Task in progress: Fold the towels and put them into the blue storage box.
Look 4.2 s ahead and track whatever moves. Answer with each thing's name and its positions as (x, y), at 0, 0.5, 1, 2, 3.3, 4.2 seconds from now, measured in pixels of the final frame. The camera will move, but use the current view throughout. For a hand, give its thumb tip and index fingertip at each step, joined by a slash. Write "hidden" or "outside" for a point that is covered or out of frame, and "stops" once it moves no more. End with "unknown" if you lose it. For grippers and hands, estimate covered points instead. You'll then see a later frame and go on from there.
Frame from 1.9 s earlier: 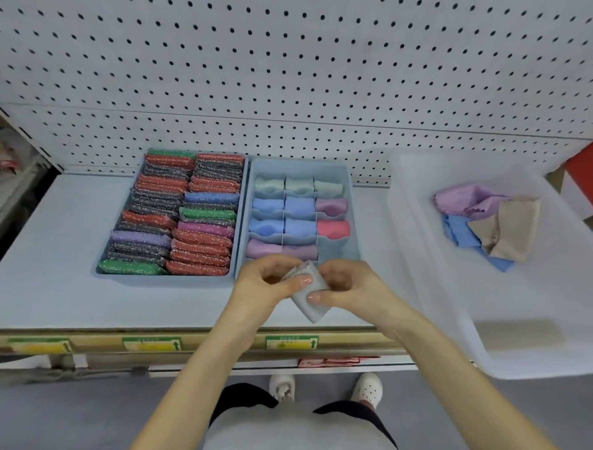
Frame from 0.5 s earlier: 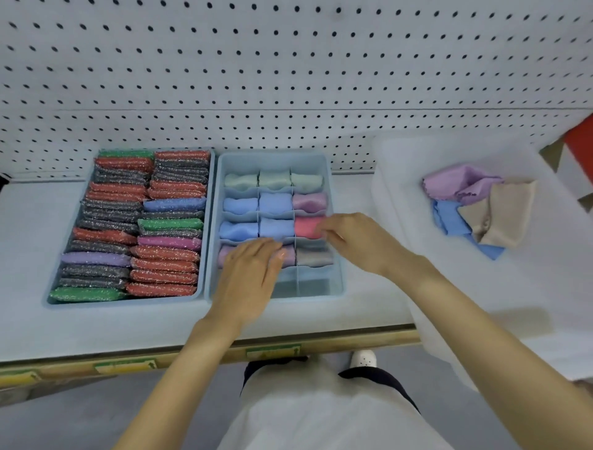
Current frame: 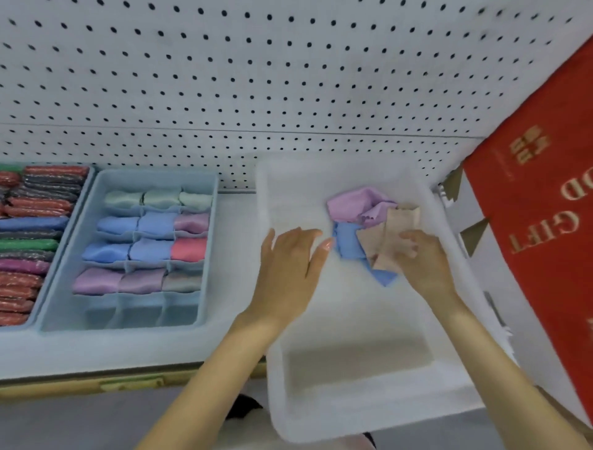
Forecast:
beige towel: (389, 238) (381, 235) (400, 211) (411, 273) (398, 243) (406, 223)
left hand: (325, 242)/(322, 235) (325, 239)/(310, 247) (399, 213)/(377, 188) (424, 210)/(416, 231) (359, 209)/(404, 191) (386, 166)/(382, 149)
right hand: (398, 252)/(399, 235) (380, 228)/(380, 214) (427, 198)/(413, 196) (471, 204)/(395, 196) (460, 198)/(438, 197) (475, 172)/(483, 152)

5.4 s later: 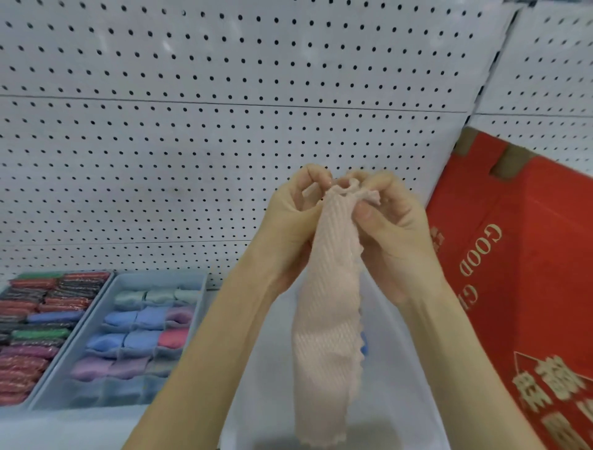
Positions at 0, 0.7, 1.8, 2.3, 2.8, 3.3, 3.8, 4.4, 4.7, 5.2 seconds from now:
beige towel: (329, 311) (343, 293) (331, 350) (313, 351) (306, 310) (305, 273) (301, 306) (299, 328) (306, 329) (285, 346)
left hand: (351, 195)/(330, 195) (364, 273)/(372, 254) (325, 310)/(331, 306) (302, 314)/(311, 309) (306, 271)/(304, 276) (292, 250)/(283, 230) (290, 300)/(297, 293) (297, 310)/(288, 314) (295, 312)/(300, 313) (274, 341)/(276, 343)
right hand: (347, 200)/(353, 197) (347, 205)/(359, 211) (334, 304)/(333, 312) (322, 321)/(317, 309) (323, 277)/(311, 277) (313, 266)/(308, 275) (311, 303)/(322, 272) (309, 308)/(310, 309) (311, 327)/(311, 306) (302, 338)/(292, 329)

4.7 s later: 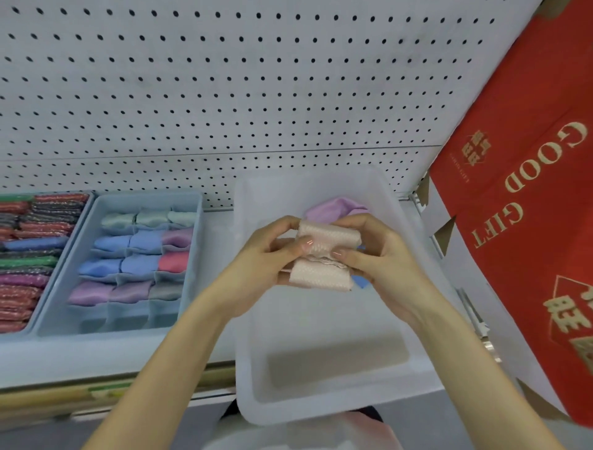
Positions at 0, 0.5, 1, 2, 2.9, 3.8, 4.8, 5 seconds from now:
beige towel: (324, 256) (300, 274) (181, 323) (68, 315) (79, 324) stops
blue towel: (360, 277) (360, 277) (360, 277) (360, 277) (360, 277) (322, 252) (303, 253) (312, 259)
left hand: (311, 238)/(317, 239) (287, 269)/(289, 270) (169, 326)/(171, 306) (4, 301)/(38, 302) outside/(31, 296) (266, 265)/(259, 265) (293, 241)/(278, 236) (300, 249)/(278, 206)
right hand: (330, 254)/(330, 230) (319, 266)/(308, 257) (184, 323)/(177, 316) (64, 309)/(67, 300) (66, 296)/(82, 310) (330, 267)/(335, 256) (331, 236)/(342, 193) (332, 240)/(335, 222)

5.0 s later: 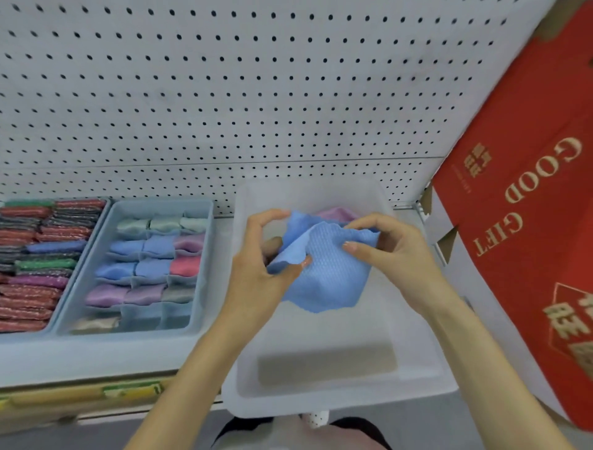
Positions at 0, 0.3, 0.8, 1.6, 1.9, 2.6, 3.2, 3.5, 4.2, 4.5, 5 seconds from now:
blue towel: (323, 263) (322, 281) (318, 260) (341, 254) (341, 254) (341, 241) (330, 246) (327, 224) (337, 231) (331, 289) (324, 262)
left hand: (311, 254)/(292, 214) (308, 258)/(316, 250) (310, 235)/(275, 253) (327, 220)/(324, 204) (322, 213)/(322, 218) (350, 181)/(353, 185) (337, 195)/(346, 190) (328, 157)/(333, 174) (316, 145)/(341, 167) (333, 246)/(337, 252) (303, 237)/(321, 230)
right hand: (341, 246)/(344, 229) (349, 252)/(360, 253) (372, 238)/(391, 238) (395, 225)/(404, 222) (398, 222)/(394, 218) (362, 194)/(366, 198) (364, 186)/(347, 181) (323, 222)/(324, 205) (314, 228)/(325, 235) (329, 220)/(330, 255) (336, 247)/(342, 224)

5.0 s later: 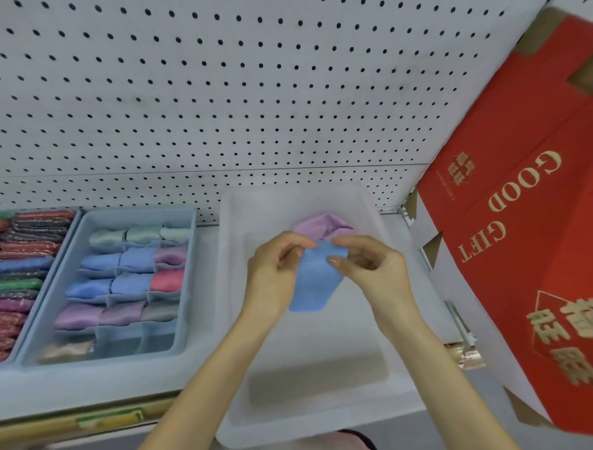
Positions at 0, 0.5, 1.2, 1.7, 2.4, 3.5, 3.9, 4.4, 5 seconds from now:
blue towel: (316, 276) (314, 275) (313, 268) (325, 290) (341, 286) (68, 344) (106, 334) (113, 344) (113, 345)
left hand: (294, 252)/(314, 246) (326, 235)/(325, 238) (303, 260)/(298, 241) (310, 294)/(318, 285) (319, 268)/(327, 271) (27, 333)/(27, 335) outside/(27, 332) outside/(35, 332) (69, 283)/(104, 290)
right hand: (329, 262)/(334, 239) (332, 232)/(334, 239) (320, 279)/(321, 257) (331, 293)/(332, 277) (346, 281)/(344, 267) (63, 351)/(79, 343) (113, 329)/(112, 326) (104, 338)/(123, 341) (156, 282)/(150, 294)

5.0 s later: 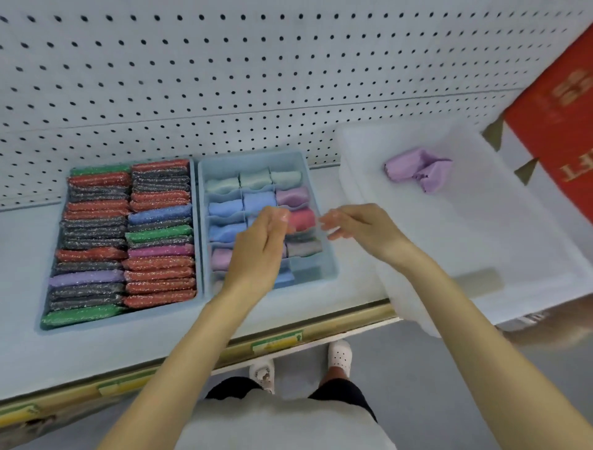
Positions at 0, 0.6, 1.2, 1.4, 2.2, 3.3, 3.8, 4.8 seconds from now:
purple towel: (419, 169) (413, 169) (436, 150) (467, 136) (518, 102) (529, 142) (503, 134) (508, 136)
left hand: (283, 211)/(293, 221) (411, 188)/(404, 193) (474, 136)/(437, 129) (520, 112)/(491, 78) (583, 2)/outside outside outside/(542, 57) (585, 79)/(563, 82)
right hand: (333, 212)/(321, 225) (443, 177)/(436, 156) (470, 127)/(471, 127) (529, 74)/(532, 70) outside outside outside outside

